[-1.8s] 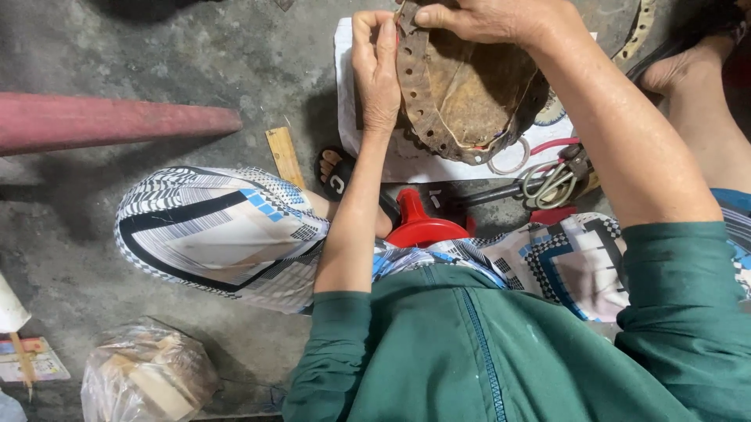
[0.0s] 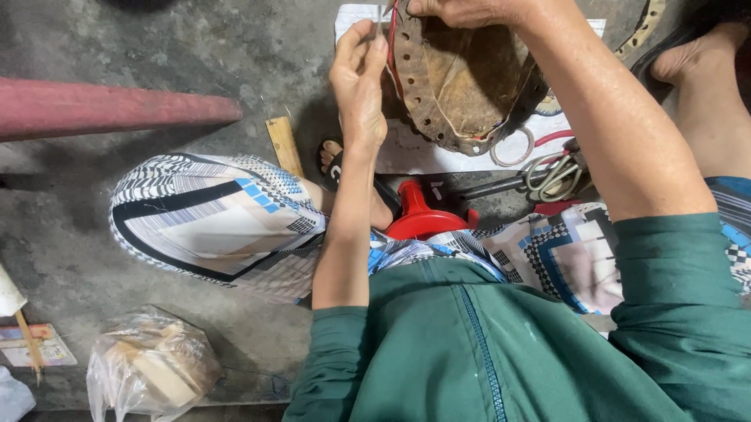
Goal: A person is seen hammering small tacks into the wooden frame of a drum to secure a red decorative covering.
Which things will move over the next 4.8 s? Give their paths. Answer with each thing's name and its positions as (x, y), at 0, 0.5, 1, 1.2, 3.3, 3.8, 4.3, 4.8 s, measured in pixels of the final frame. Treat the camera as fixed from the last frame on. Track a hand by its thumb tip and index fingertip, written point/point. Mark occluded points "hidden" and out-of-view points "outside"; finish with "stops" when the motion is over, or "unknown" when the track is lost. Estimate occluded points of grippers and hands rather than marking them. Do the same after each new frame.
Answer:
red drum with hide head and perforated brown trim: (462, 66) (462, 68) (464, 75) (461, 79) (458, 81) (451, 81) (464, 71) (465, 79)
left hand: (383, 48)/(369, 22) (381, 39)/(383, 42) (380, 33)/(379, 39) (380, 36)/(381, 40) (391, 34)/(391, 40) (412, 39)/(388, 27) (419, 35)/(394, 15) (424, 37)/(402, 25)

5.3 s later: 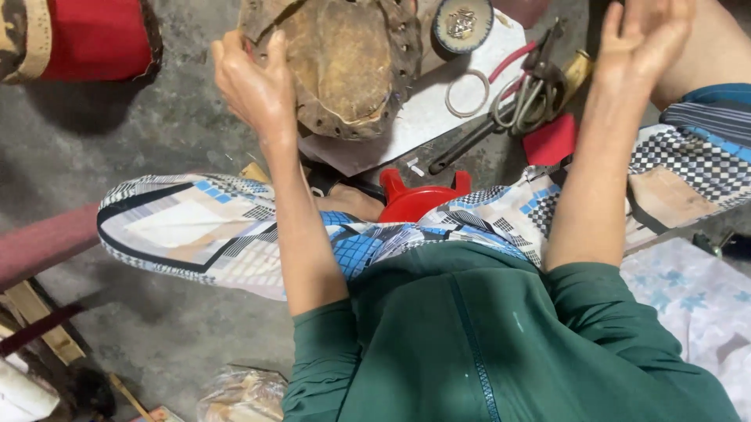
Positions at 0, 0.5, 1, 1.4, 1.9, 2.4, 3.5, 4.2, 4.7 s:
red drum with hide head and perforated brown trim: (331, 56) (336, 51) (342, 46) (331, 36) (329, 29) (329, 34) (298, 23) (317, 34) (321, 28)
left hand: (279, 37)/(255, 41) (282, 33)/(259, 44) (286, 38)/(261, 43) (276, 35)/(242, 29) (274, 32)/(244, 26) (271, 27)/(238, 23) (304, 2)/outside (372, 32)/(366, 10) (393, 47)/(373, 8)

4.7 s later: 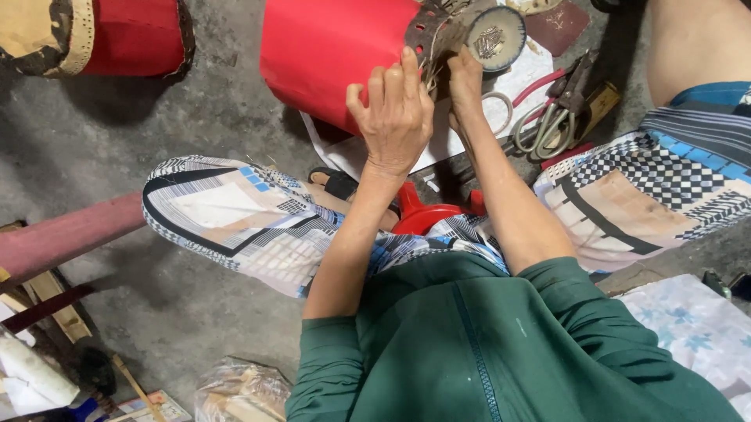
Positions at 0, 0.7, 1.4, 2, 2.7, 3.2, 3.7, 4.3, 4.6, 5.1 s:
left hand: (419, 81)/(404, 46) (423, 83)/(414, 52) (426, 81)/(401, 57) (429, 77)/(421, 70) (428, 77)/(425, 63) (428, 75)/(419, 58) (429, 75)/(421, 62) (414, 82)/(417, 47) (410, 76)/(419, 43) (414, 73)/(415, 52)
right hand: (452, 61)/(438, 47) (448, 30)/(425, 13) (438, 37)/(425, 31) (437, 38)/(422, 37) (438, 37)/(425, 37) (431, 51)/(426, 35) (422, 55)/(420, 40) (419, 53)/(416, 40) (419, 53)/(427, 24) (472, 32)/(468, 14)

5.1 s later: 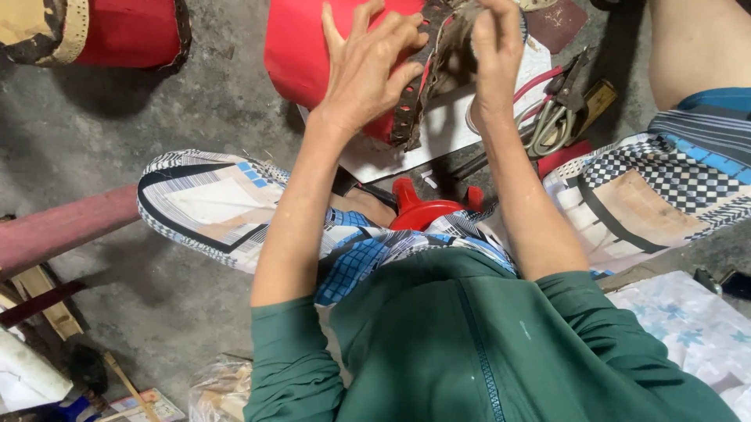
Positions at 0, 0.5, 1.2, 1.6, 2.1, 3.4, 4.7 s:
red drum with hide head and perforated brown trim: (354, 61) (355, 58) (352, 59) (355, 61) (348, 106) (364, 129) (357, 126)
left hand: (415, 67)/(417, 46) (414, 62)/(416, 28) (414, 59)/(414, 36) (415, 60)/(410, 38) (377, 61)/(362, 43) (374, 62)/(381, 27) (379, 75)/(392, 44)
right hand: (475, 25)/(471, 7) (430, 115)/(410, 132) (414, 119)/(394, 122) (415, 116)/(401, 116) (425, 96)/(416, 106) (395, 98)/(407, 63) (392, 96)/(403, 64)

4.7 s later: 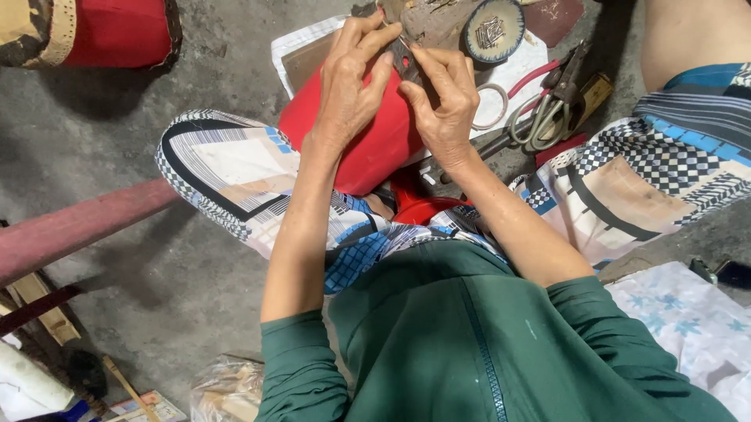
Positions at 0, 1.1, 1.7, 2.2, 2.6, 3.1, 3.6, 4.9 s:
left hand: (387, 60)/(399, 29) (400, 38)/(414, 36) (399, 38)/(410, 43) (399, 40)/(409, 45) (399, 41)/(409, 45) (395, 38)/(404, 44) (391, 37)/(395, 32) (388, 62)/(385, 27)
right hand: (399, 81)/(411, 48) (400, 82)/(413, 48) (417, 76)/(423, 43) (510, 22)/(510, 18) (494, 37)/(500, 41) (493, 35)/(497, 30) (506, 16)/(501, 7) (391, 31)/(394, 37)

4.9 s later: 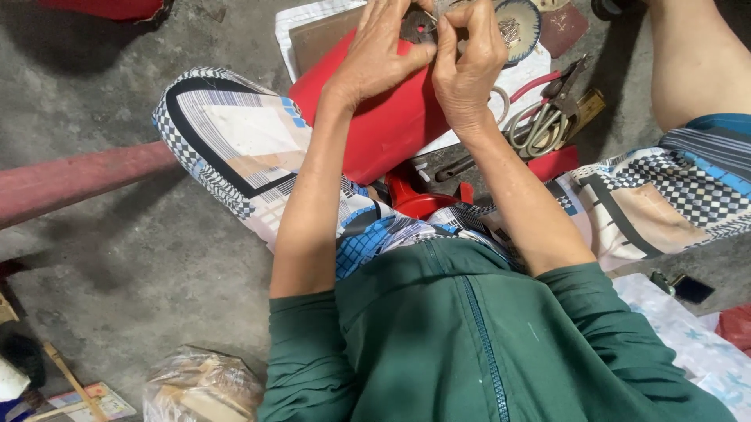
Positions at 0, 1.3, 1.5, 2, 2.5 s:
right hand: (443, 16)/(447, 22) (449, 33)/(458, 46) (445, 30)/(453, 43) (443, 35)/(451, 43) (429, 34)/(447, 41)

